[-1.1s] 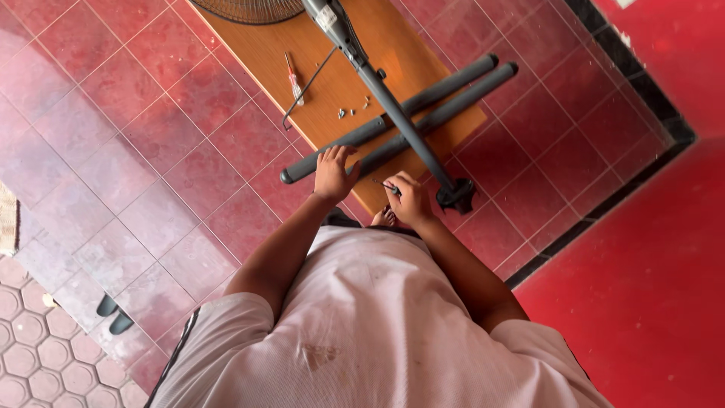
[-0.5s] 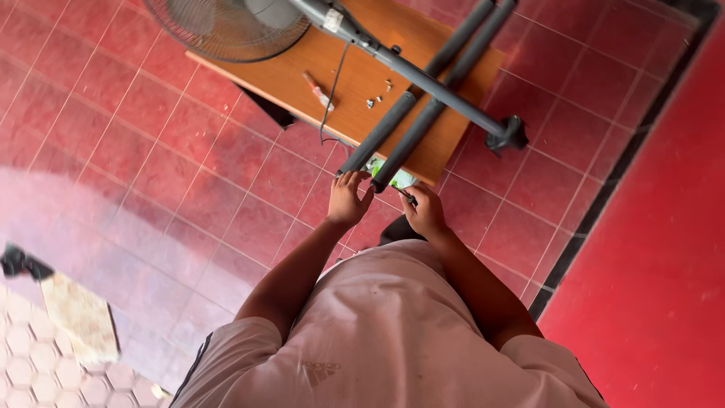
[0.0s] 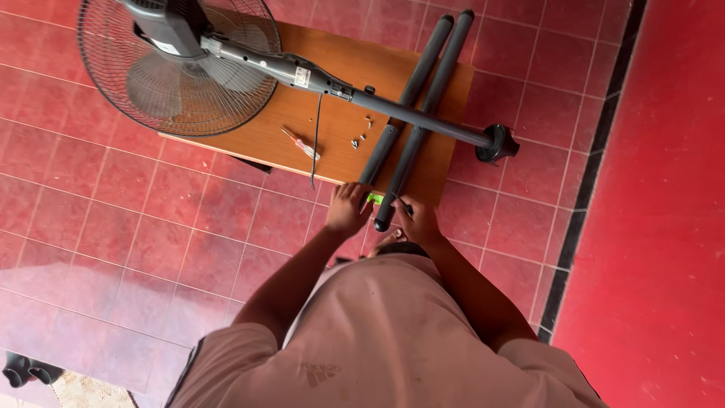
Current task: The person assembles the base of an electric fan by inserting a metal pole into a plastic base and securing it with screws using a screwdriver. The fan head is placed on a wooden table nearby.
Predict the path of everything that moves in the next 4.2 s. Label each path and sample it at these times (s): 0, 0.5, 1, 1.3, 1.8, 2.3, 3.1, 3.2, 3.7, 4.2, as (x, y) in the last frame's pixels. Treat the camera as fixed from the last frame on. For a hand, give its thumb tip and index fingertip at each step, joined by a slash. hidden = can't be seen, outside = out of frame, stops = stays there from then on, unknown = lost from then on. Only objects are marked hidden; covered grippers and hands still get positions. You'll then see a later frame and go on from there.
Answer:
black-handled screwdriver: (407, 209) (380, 176) (353, 150) (346, 149) (348, 153) (358, 150) (365, 162) (366, 165) (378, 171) (375, 169)
small metal screw: hidden hidden hidden hidden hidden (347, 119) (360, 153) (361, 155) hidden hidden
left hand: (372, 200)/(370, 187) (349, 153)/(351, 137) (348, 109)/(356, 79) (358, 94)/(368, 83) (359, 90)/(365, 86) (349, 118)/(351, 117) (360, 150)/(364, 153) (360, 153)/(365, 156) (344, 129)/(347, 131) (358, 111)/(356, 109)
right hand: (395, 201)/(395, 203) (375, 168)/(374, 169) (349, 144)/(350, 144) (340, 144)/(344, 145) (343, 146)/(348, 148) (347, 143)/(354, 141) (354, 156)/(361, 154) (357, 156)/(364, 155) (366, 165)/(370, 162) (365, 162)/(367, 163)

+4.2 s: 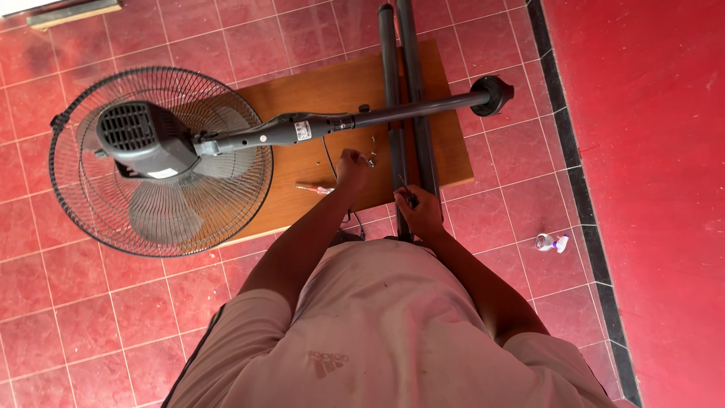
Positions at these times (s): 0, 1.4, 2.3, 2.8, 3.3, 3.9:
black-handled screwdriver: (409, 196) (402, 192) (402, 194) (425, 184) (439, 181) (426, 189)
small metal screw: hidden (385, 186) (387, 187) (402, 175) hidden hidden
left hand: (364, 154)/(361, 153) (381, 189)/(379, 184) (384, 192)/(384, 189) (393, 179)/(393, 175) (386, 159)/(394, 155) (358, 151)/(360, 148)
right hand: (397, 196)/(398, 195) (391, 195)/(393, 185) (390, 197)/(392, 190) (409, 179)/(404, 178) (417, 180)/(410, 183) (411, 185)/(405, 187)

